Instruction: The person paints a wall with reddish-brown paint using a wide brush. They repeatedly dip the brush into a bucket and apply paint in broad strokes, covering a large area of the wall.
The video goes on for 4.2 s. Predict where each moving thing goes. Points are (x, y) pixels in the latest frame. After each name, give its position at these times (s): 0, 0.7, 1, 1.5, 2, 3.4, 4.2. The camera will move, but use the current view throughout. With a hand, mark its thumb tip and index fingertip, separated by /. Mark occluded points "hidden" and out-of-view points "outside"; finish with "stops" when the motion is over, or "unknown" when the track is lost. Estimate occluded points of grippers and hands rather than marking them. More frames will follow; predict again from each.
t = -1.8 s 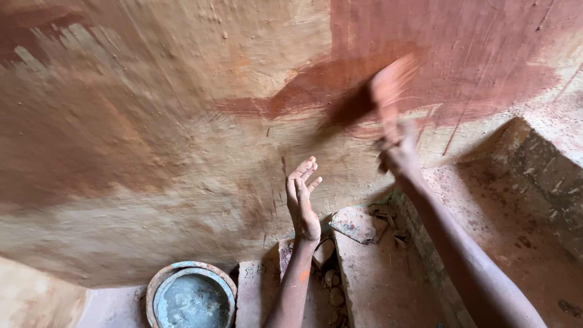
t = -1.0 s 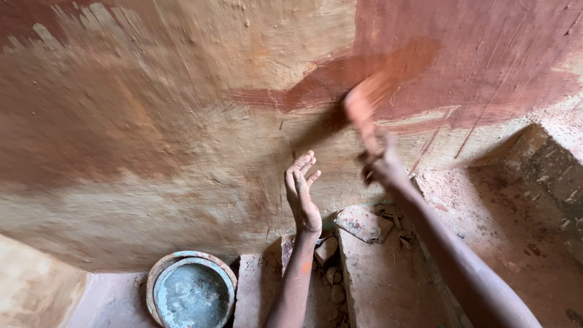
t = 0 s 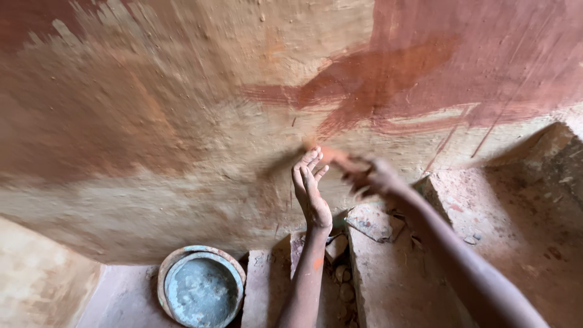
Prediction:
wide paint-covered brush: (339, 159) (325, 152) (385, 83) (337, 143) (404, 131) (428, 144) (417, 128)
left hand: (301, 168)/(313, 152) (283, 169)/(294, 152) (283, 169)/(294, 153) (294, 170)/(304, 155) (319, 170)/(330, 158) (361, 171)/(373, 146) (326, 173)/(348, 141)
right hand: (357, 158)/(348, 165) (332, 178)/(334, 157) (393, 107)/(395, 88) (345, 169)/(350, 148) (417, 162)/(422, 138) (453, 181)/(452, 151) (440, 166)/(446, 134)

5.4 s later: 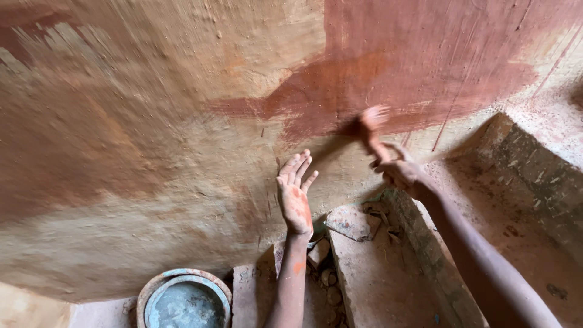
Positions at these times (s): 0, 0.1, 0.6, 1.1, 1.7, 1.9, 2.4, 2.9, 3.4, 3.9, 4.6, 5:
wide paint-covered brush: (372, 135) (356, 147) (415, 121) (410, 103) (374, 98) (407, 97) (350, 101) (312, 150) (340, 90) (311, 148) (319, 148) (328, 109)
left hand: (277, 179)/(296, 154) (280, 179)/(299, 154) (280, 179)/(294, 157) (266, 184)/(279, 161) (264, 184)/(276, 156) (263, 185)/(276, 155) (262, 184)/(273, 156) (261, 179)/(276, 159) (259, 177)/(273, 160) (259, 177)/(272, 161) (259, 179)/(273, 161) (263, 176)/(277, 162)
right hand: (382, 159)/(383, 140) (379, 173)/(373, 147) (395, 136)/(403, 135) (395, 134)/(418, 120) (374, 138)/(384, 111) (374, 130)/(397, 113) (349, 134)/(361, 112) (318, 178)/(322, 156) (338, 130)/(352, 105) (322, 162)/(317, 156) (324, 154)/(326, 157) (333, 142)/(333, 129)

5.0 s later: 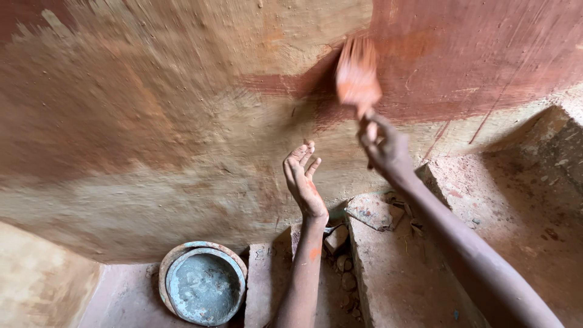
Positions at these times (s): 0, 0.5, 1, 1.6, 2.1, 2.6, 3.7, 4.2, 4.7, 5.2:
wide paint-covered brush: (361, 95) (333, 137) (336, 93) (364, 95) (331, 107) (300, 112) (363, 106) (444, 106) (498, 80) (340, 134)
left hand: (289, 162)/(303, 147) (289, 161)/(301, 148) (285, 158)/(296, 147) (291, 154)/(300, 143) (337, 156)/(324, 144) (299, 159)/(284, 140) (347, 173)/(337, 142) (336, 170)/(324, 152) (333, 163)/(320, 148) (339, 164)/(328, 150)
right hand: (364, 131)/(364, 116) (344, 145)/(346, 140) (353, 126)/(355, 110) (361, 131)/(372, 127) (346, 138)/(338, 132) (341, 143)/(331, 145) (370, 129)/(372, 122) (407, 136)/(419, 119) (492, 98)/(503, 97) (363, 166)/(357, 135)

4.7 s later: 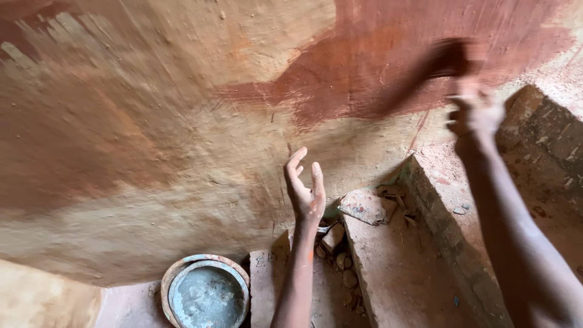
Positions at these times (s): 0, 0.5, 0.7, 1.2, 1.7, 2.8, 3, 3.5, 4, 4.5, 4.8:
wide paint-covered brush: (466, 67) (321, 133) (384, 75) (373, 94) (367, 105) (372, 101) (374, 102) (436, 91) (342, 118) (365, 98) (308, 126)
left hand: (315, 163)/(302, 149) (322, 163)/(309, 151) (313, 161)/(300, 150) (345, 171)/(393, 177) (343, 169)/(396, 178) (421, 218)/(425, 215) (420, 215)/(425, 211) (387, 181)/(388, 183) (333, 165)/(332, 160) (328, 163)/(319, 149) (335, 163)/(317, 148)
right hand: (463, 85)/(474, 83) (346, 163)/(338, 133) (391, 110)/(397, 84) (356, 135)/(372, 115) (358, 140)/(382, 110) (372, 140)/(393, 109) (374, 140)/(396, 109) (414, 122)/(432, 102) (361, 154)/(358, 126) (357, 147)/(358, 121) (331, 154)/(327, 135)

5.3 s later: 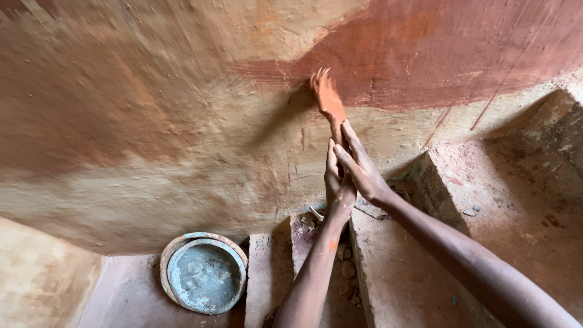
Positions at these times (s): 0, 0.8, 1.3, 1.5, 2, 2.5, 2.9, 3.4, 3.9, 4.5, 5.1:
wide paint-covered brush: (334, 113) (280, 107) (289, 101) (275, 101) (364, 93) (349, 111) (516, 128) (556, 124) (544, 117) (566, 117) (555, 113)
left hand: (351, 159)/(332, 136) (294, 159)/(281, 135) (299, 150)/(296, 134) (293, 147)/(290, 131) (361, 167)/(337, 129) (347, 150)/(331, 132) (359, 157)/(348, 141) (406, 162)/(401, 146) (453, 173)/(447, 157) (460, 133)/(461, 121) (447, 104)/(447, 83)
right hand: (338, 149)/(348, 123) (334, 141)/(338, 133) (353, 136)/(356, 133) (352, 134)/(355, 132) (371, 106)/(370, 102) (363, 137)/(361, 121) (481, 132)/(499, 133) (516, 139)/(531, 134) (534, 149)/(548, 134) (545, 153)/(555, 140) (529, 143)/(541, 134)

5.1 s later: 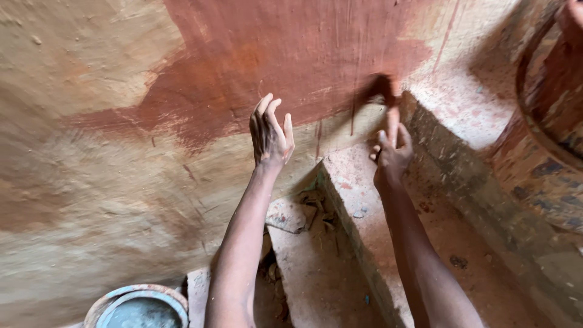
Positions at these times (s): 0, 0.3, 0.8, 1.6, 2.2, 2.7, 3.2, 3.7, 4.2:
wide paint-covered brush: (393, 100) (322, 133) (333, 122) (248, 116) (163, 117) (168, 9) outside (125, 57) outside
left hand: (288, 115)/(276, 98) (284, 117)/(277, 99) (282, 127)/(274, 99) outside outside outside outside outside outside
right hand: (379, 133)/(391, 121) (349, 156)/(347, 139) (347, 153)/(352, 138) (281, 122)/(263, 100) (181, 69)/(185, 43) (199, 50)/(193, 26) outside (105, 59)/(132, 68) outside

